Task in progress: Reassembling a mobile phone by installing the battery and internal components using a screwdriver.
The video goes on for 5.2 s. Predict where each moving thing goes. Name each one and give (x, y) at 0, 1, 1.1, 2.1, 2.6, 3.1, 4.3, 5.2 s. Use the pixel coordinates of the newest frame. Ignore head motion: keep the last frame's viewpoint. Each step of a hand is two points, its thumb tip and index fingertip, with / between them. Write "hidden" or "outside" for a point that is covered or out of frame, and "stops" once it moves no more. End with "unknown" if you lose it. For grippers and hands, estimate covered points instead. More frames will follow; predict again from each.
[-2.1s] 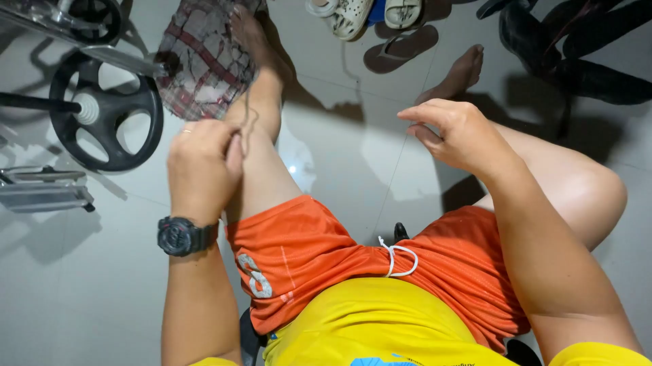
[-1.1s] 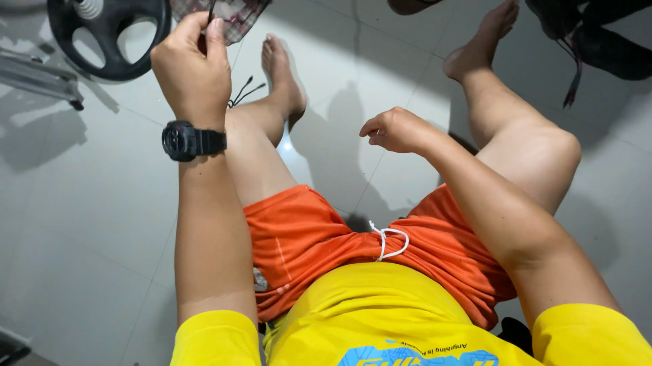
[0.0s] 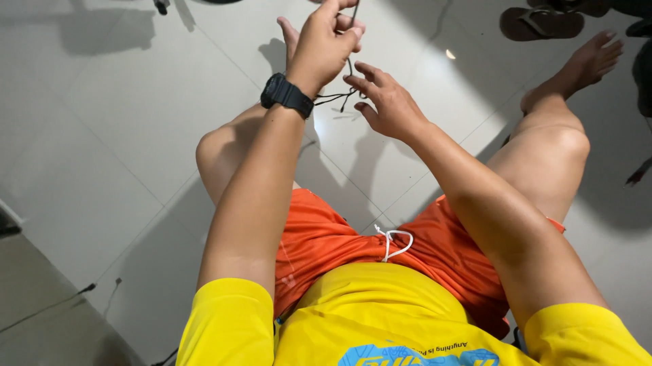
black cable with multiple connectors: (352, 89) (333, 119) (331, 118) (258, 136) (265, 150) (274, 210) (328, 159) (375, 146)
left hand: (356, 26)/(361, 8) (334, 129)/(341, 132) (330, 126)/(339, 129) (181, 170)/(233, 132) (219, 187)/(232, 171) (183, 281)/(195, 248) (309, 188)/(311, 174) (349, 183)/(351, 173)
right hand: (360, 103)/(346, 77) (370, 98)/(366, 71) (374, 99)/(369, 73) (252, 147)/(247, 155) (257, 164)/(254, 164) (262, 200)/(263, 198) (328, 183)/(326, 186) (378, 178)/(375, 175)

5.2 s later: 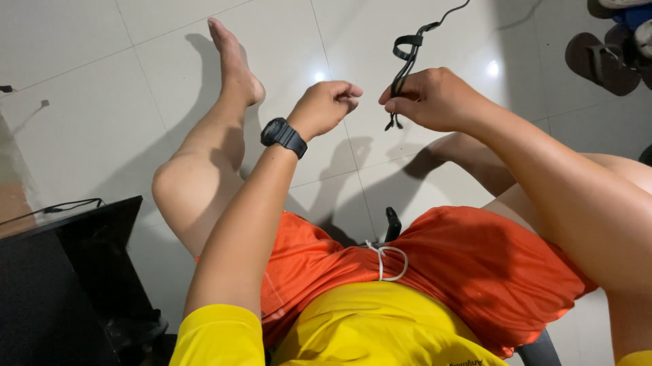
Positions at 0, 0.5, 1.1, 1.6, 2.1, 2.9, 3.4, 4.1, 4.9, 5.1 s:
black cable with multiple connectors: (406, 67) (512, 35) outside outside outside outside hidden hidden outside outside
left hand: (353, 104)/(360, 96) (358, 136)/(366, 130) (485, 12)/(487, 5) outside outside outside outside outside outside outside
right hand: (389, 106)/(387, 103) (488, 71)/(491, 84) outside outside outside outside outside outside outside outside

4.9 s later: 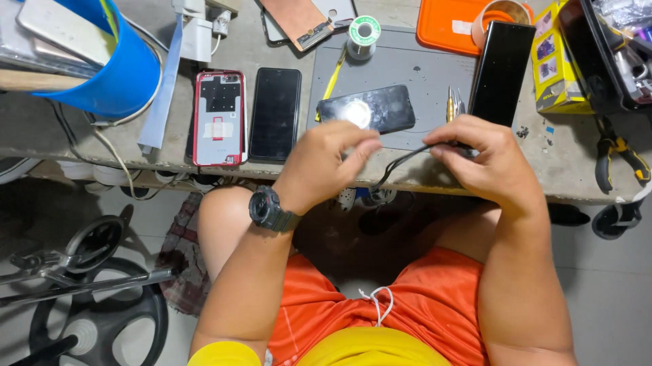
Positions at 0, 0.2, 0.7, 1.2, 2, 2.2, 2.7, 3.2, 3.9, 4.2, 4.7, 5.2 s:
black cable with multiple connectors: (413, 154) (423, 159) (496, 241) (503, 251) stops
opened phone with exposed battery: (367, 111) (379, 111) (387, 109) (392, 102) (374, 137) (374, 130) (357, 121) (333, 115) (330, 112) (324, 113) (347, 128) (369, 137)
small metal motherboard cover plate: hidden hidden hidden (429, 106) (421, 108) (421, 124) (397, 163) (395, 165) (408, 114) (409, 95) (378, 116) (378, 116)
left hand: (375, 147)/(377, 137) (371, 136)/(371, 91) (383, 131)/(385, 93) (397, 122)/(386, 80) (379, 130)/(384, 108) (359, 111)/(389, 114) (339, 98)/(371, 101) (310, 97)/(348, 95) (307, 96)/(344, 94) (297, 96)/(340, 90) (328, 107)/(365, 107) (353, 116)/(383, 119)
right hand: (434, 147)/(427, 142) (445, 160)/(444, 152) (515, 243)/(507, 236) (502, 207)/(490, 198) (403, 112)/(412, 76) (440, 100)/(433, 76) (419, 130)/(412, 125) (396, 192)/(391, 150) (416, 118)/(416, 103) (435, 103)/(426, 93) (410, 116)/(402, 112) (403, 123)/(398, 118)

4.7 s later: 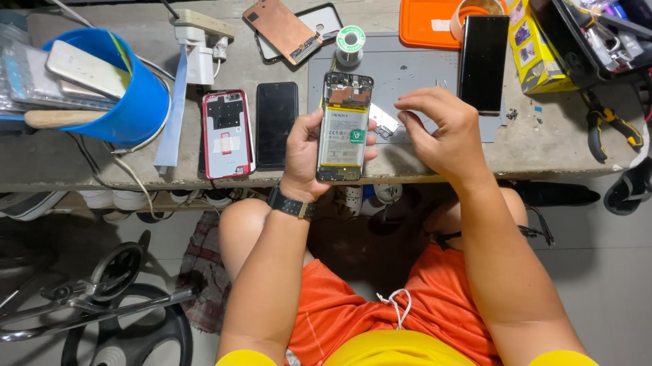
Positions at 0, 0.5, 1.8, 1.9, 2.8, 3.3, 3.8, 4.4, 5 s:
opened phone with exposed battery: (344, 128) (366, 135) (427, 125) (434, 122) (422, 117) (392, 115) (377, 125) (388, 130) (408, 120)
left hand: (325, 111)/(359, 107) (349, 116)/(377, 116) (458, 158)/(398, 104) (463, 159)/(404, 101) (454, 141)/(399, 96) (396, 120)/(384, 84) (352, 107)/(388, 95) (370, 113)/(402, 107) (424, 149)/(385, 87)
right hand: (401, 110)/(394, 107) (396, 118)/(390, 114) (392, 127)/(380, 102) (397, 120)/(384, 97) (437, 92)/(417, 82) (417, 80)/(396, 75) (412, 105)/(410, 94) (413, 111)/(414, 105) (428, 116)/(425, 111)

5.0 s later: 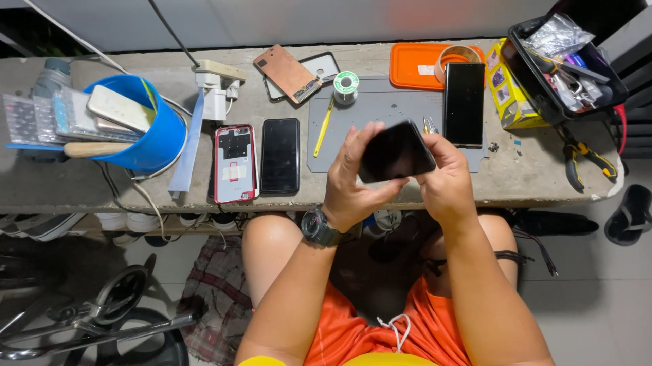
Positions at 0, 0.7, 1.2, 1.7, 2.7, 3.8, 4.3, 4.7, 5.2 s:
opened phone with exposed battery: (395, 153) (393, 152) (393, 152) (378, 154) (364, 157) (371, 163) (372, 163) (374, 165) (338, 146)
left hand: (410, 179)/(372, 125) (405, 173)/(392, 152) (403, 171)/(393, 155) (381, 174)/(367, 120) (344, 145)/(379, 133) (359, 154)/(380, 149) (364, 157)/(383, 151) (372, 154)/(392, 150) (326, 131)/(344, 118)
right hand: (414, 149)/(411, 145) (403, 161)/(393, 159) (401, 159)/(393, 159) (413, 159)/(406, 157) (404, 156)/(394, 141) (391, 166)/(393, 136) (387, 163)/(388, 138) (385, 167)/(384, 147) (444, 144)/(442, 131)

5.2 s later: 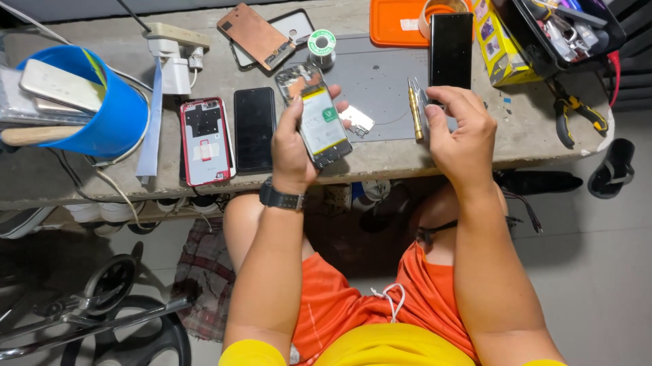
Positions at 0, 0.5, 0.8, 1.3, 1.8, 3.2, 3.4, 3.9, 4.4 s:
opened phone with exposed battery: (315, 114) (296, 112) (290, 113) (331, 131) (346, 130) (357, 149) (367, 159) (359, 161) (358, 161)
small metal motherboard cover plate: (357, 120) (345, 120) (339, 118) (338, 105) (358, 99) (348, 107) (361, 120) (361, 122) (367, 126)
left hand: (300, 98)/(320, 82) (285, 93)/(315, 87) (271, 89)/(301, 84) (341, 108)/(339, 87) (305, 103)/(359, 92) (343, 108)/(367, 103) (371, 127)/(389, 120) (342, 109)/(369, 125) (346, 111)/(361, 140)
right hand: (430, 104)/(427, 90) (351, 130)/(365, 111) (353, 131)/(364, 114) (365, 123)/(359, 100) (361, 123)/(381, 78) (376, 111)/(367, 96) (374, 119)/(371, 109) (376, 120)/(372, 91) (385, 120)/(377, 115)

